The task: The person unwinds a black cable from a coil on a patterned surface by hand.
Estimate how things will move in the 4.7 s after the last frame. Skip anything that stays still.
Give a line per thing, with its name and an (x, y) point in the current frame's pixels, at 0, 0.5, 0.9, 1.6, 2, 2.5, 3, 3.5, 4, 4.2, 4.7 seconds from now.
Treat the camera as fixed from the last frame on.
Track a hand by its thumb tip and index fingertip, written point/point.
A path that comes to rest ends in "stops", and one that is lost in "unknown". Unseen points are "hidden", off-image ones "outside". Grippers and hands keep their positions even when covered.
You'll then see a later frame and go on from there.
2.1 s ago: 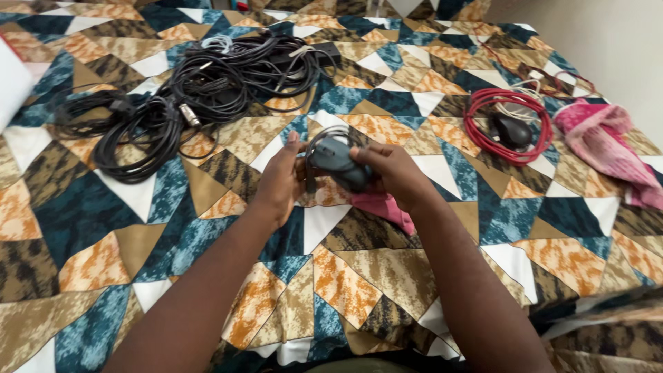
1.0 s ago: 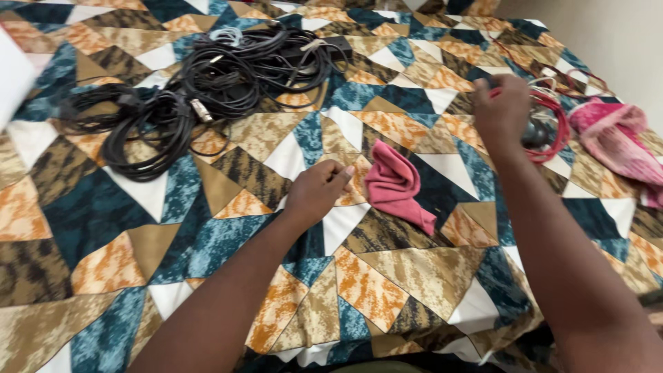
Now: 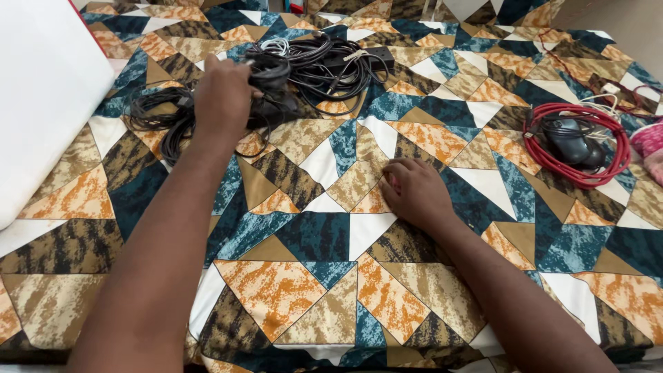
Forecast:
small plain pink cloth: (393, 183) (394, 184) (449, 212) (501, 177) stops
coiled black cable with silver connector: (259, 81) (289, 27) (370, 139) (377, 157) (382, 156) (380, 161) stops
left hand: (253, 89)/(242, 83) (275, 39)/(275, 64) (337, 140)/(343, 153) (370, 162)/(364, 166) (373, 159)/(364, 155) (361, 159)/(360, 167) (358, 166)/(351, 168) (367, 193)/(360, 190) (368, 194)/(360, 187) (369, 197)/(360, 185) (369, 197)/(359, 191)
right hand: (382, 183)/(387, 170) (381, 184)/(389, 170) (427, 163)/(443, 166) (381, 190)/(382, 183) (375, 196)/(380, 189) (380, 192)/(383, 186) (382, 194)/(385, 192) (375, 196)/(373, 186) (373, 196)/(375, 185) (375, 196)/(376, 188) (377, 204)/(380, 192)

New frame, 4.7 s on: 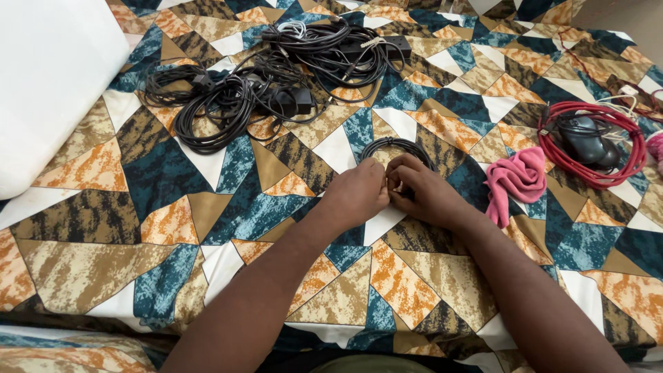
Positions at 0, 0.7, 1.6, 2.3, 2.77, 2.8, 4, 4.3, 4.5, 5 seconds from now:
left hand: (383, 191)/(374, 185) (382, 190)/(374, 186) (375, 174)/(369, 169) (376, 178)/(368, 173) (373, 176)/(363, 170) (374, 176)/(363, 171) (378, 180)/(369, 172) stops
right hand: (391, 198)/(394, 187) (389, 197)/(392, 187) (380, 180)/(388, 171) stops

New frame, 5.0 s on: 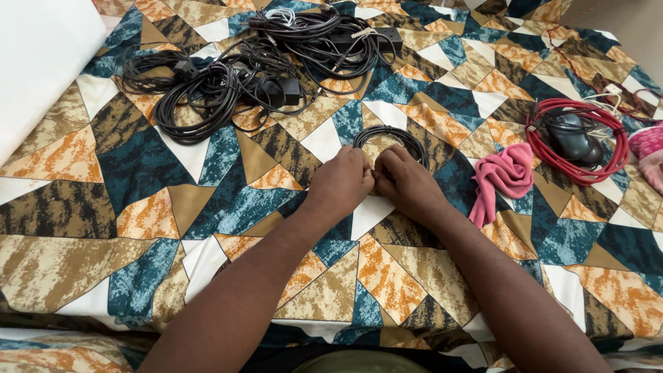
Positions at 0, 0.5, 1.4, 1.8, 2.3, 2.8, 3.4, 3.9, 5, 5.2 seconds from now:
coiled black cable with silver connector: (390, 151) (390, 153) (391, 152) (391, 151) (391, 154) (391, 153) (390, 159) (390, 164) (395, 172) (391, 173)
left hand: (369, 175)/(360, 170) (369, 172)/(362, 170) (368, 168)/(359, 166) (371, 174)/(363, 170) (367, 177)/(358, 173) (369, 172)/(365, 171) (367, 177)/(357, 173) (369, 179)/(366, 180) (362, 183)/(372, 173) (369, 192)/(366, 184)
right hand: (376, 179)/(381, 170) (379, 184)/(380, 172) (375, 181)/(381, 170) (378, 182)/(380, 169) (383, 182)/(387, 171) (379, 184)/(381, 173) (391, 173)/(394, 167) (398, 159)/(400, 163) (405, 157)/(423, 177) (410, 153)/(420, 171)

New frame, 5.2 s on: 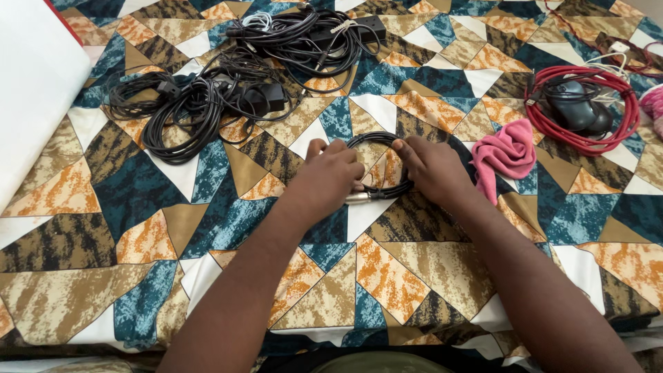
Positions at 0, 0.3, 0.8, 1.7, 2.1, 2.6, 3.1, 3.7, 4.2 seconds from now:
coiled black cable with silver connector: (379, 165) (349, 185) (348, 188) (334, 182) (332, 183) (332, 185) (332, 185) (329, 184) (320, 188)
left hand: (359, 188)/(355, 179) (387, 192)/(376, 188) (380, 184)/(379, 177) (368, 181)/(372, 175) (367, 175)/(363, 164) (354, 159)/(349, 155) (357, 179)/(350, 160) (354, 176)/(355, 166) (350, 173)/(351, 163)
right hand: (396, 142)/(410, 160) (389, 147)/(390, 143) (385, 156)/(396, 167) (388, 187)/(388, 178) (380, 196)/(379, 167) (379, 197)/(376, 170) (378, 198)/(375, 173) (379, 197)/(374, 174) (375, 199)/(370, 182)

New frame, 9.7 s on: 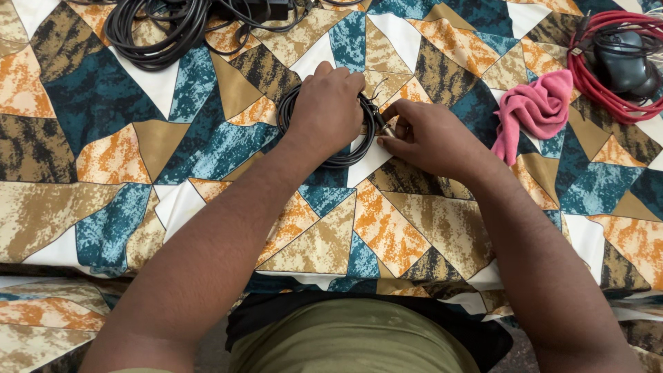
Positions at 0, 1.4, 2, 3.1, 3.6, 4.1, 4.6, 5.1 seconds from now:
coiled black cable with silver connector: (326, 126) (330, 124) (332, 122) (354, 115) (359, 116) (360, 122) (343, 119) (342, 119)
thin black twist tie: (374, 94) (378, 65) hidden (406, 58) (426, 64) hidden hidden hidden
left hand: (353, 104)/(354, 90) (382, 74)/(378, 79) (378, 105)/(366, 92) (393, 104)/(402, 81) (400, 111)/(407, 92) (398, 125)/(408, 103) (381, 118)/(391, 84) (371, 119)/(389, 89)
right hand: (384, 143)/(389, 122) (405, 103)/(412, 91) (408, 101)/(413, 92) (422, 79)/(406, 85) (435, 75)/(427, 83) (554, 42)/(551, 46) (568, 28)/(560, 36) (514, 54)/(518, 46)

